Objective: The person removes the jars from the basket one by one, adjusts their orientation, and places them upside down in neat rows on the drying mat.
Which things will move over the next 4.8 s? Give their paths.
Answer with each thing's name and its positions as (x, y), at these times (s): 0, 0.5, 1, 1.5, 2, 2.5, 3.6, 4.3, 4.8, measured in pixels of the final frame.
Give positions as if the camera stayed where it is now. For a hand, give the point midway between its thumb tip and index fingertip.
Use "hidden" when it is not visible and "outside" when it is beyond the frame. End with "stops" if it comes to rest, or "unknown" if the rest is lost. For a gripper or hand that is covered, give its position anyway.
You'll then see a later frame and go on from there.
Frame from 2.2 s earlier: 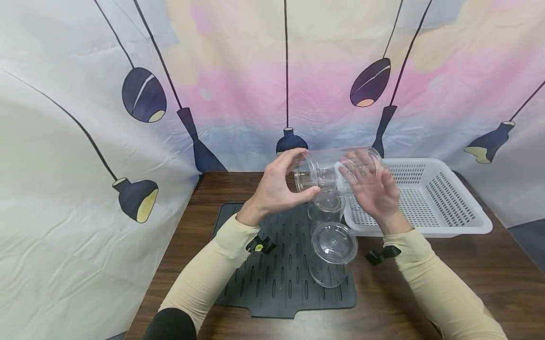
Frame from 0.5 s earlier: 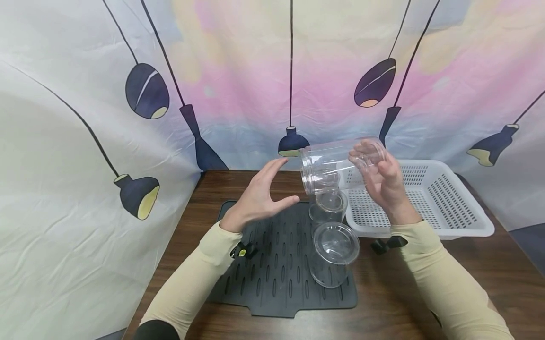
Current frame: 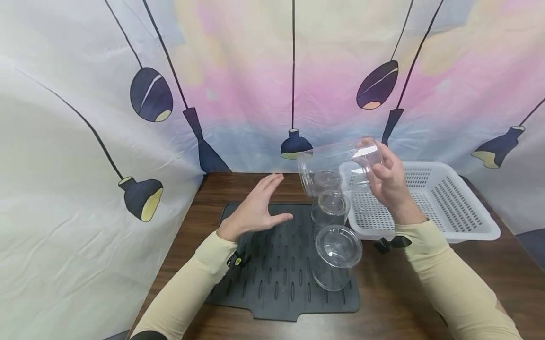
clear plastic jar: (338, 167) (330, 167) (328, 165) (324, 165) (322, 167) (314, 170) (303, 178) (300, 183) (298, 187)
left hand: (281, 196) (271, 222) (265, 236) (263, 243) (262, 246) unknown
right hand: (359, 152) (351, 148) (348, 147) (341, 147) (335, 149) (322, 152) (306, 160) (298, 165) (293, 171)

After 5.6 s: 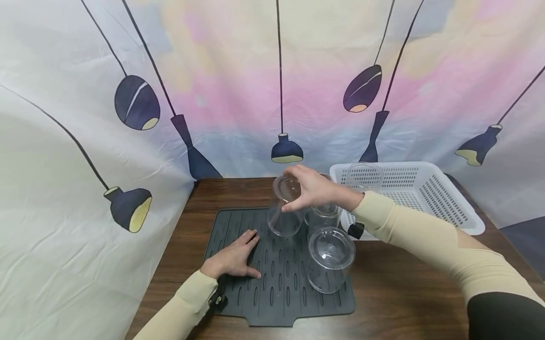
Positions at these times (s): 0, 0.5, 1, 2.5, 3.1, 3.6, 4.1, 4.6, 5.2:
right hand: (276, 191) (272, 193) (271, 196) (270, 204) (272, 206) (271, 200) (279, 181) (302, 158) (329, 143)

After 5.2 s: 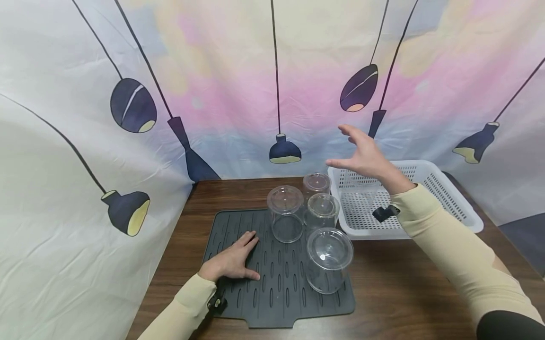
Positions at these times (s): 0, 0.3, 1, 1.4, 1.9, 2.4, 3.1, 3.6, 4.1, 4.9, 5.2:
large clear plastic jar: (360, 190) (360, 190) (360, 190) (360, 190) (360, 190) (359, 189) (360, 188) (361, 186) (368, 182) (374, 172) (378, 169)
right hand: (326, 143) (339, 144) (358, 159) (361, 165) (362, 170) (360, 173) (359, 178) (361, 176) (366, 168) (371, 156) (371, 154)

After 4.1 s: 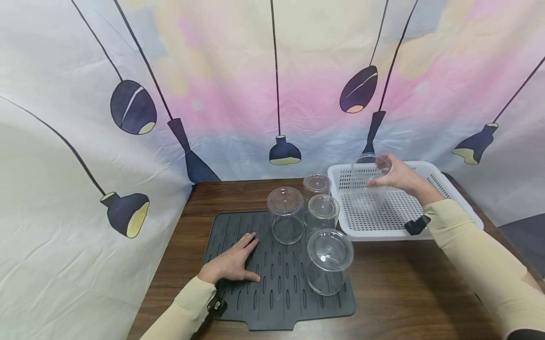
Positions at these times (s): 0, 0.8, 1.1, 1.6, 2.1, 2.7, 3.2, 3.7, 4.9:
large clear plastic jar: (368, 183) (375, 173) (378, 170) (378, 168) (376, 166) (367, 165) (361, 166) (355, 167) hidden
right hand: (366, 169) (371, 157) (371, 155) (368, 154) (362, 155) (349, 154) (339, 157) (330, 162) unknown

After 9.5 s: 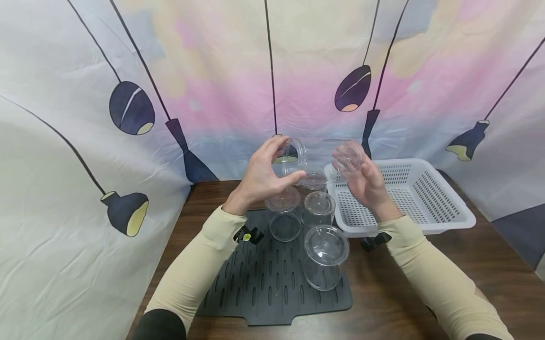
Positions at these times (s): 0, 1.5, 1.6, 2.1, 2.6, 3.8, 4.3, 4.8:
large clear plastic jar: (320, 161) (328, 164) (326, 166) (318, 172) (308, 182) (295, 199) (292, 206) (288, 214)
left hand: (291, 155) (276, 162) (273, 164) (259, 172) (251, 184) (250, 213) (250, 220) (250, 227)
right hand: (346, 153) (347, 152) (345, 153) (340, 156) (329, 162) (299, 185) (292, 194) (284, 204)

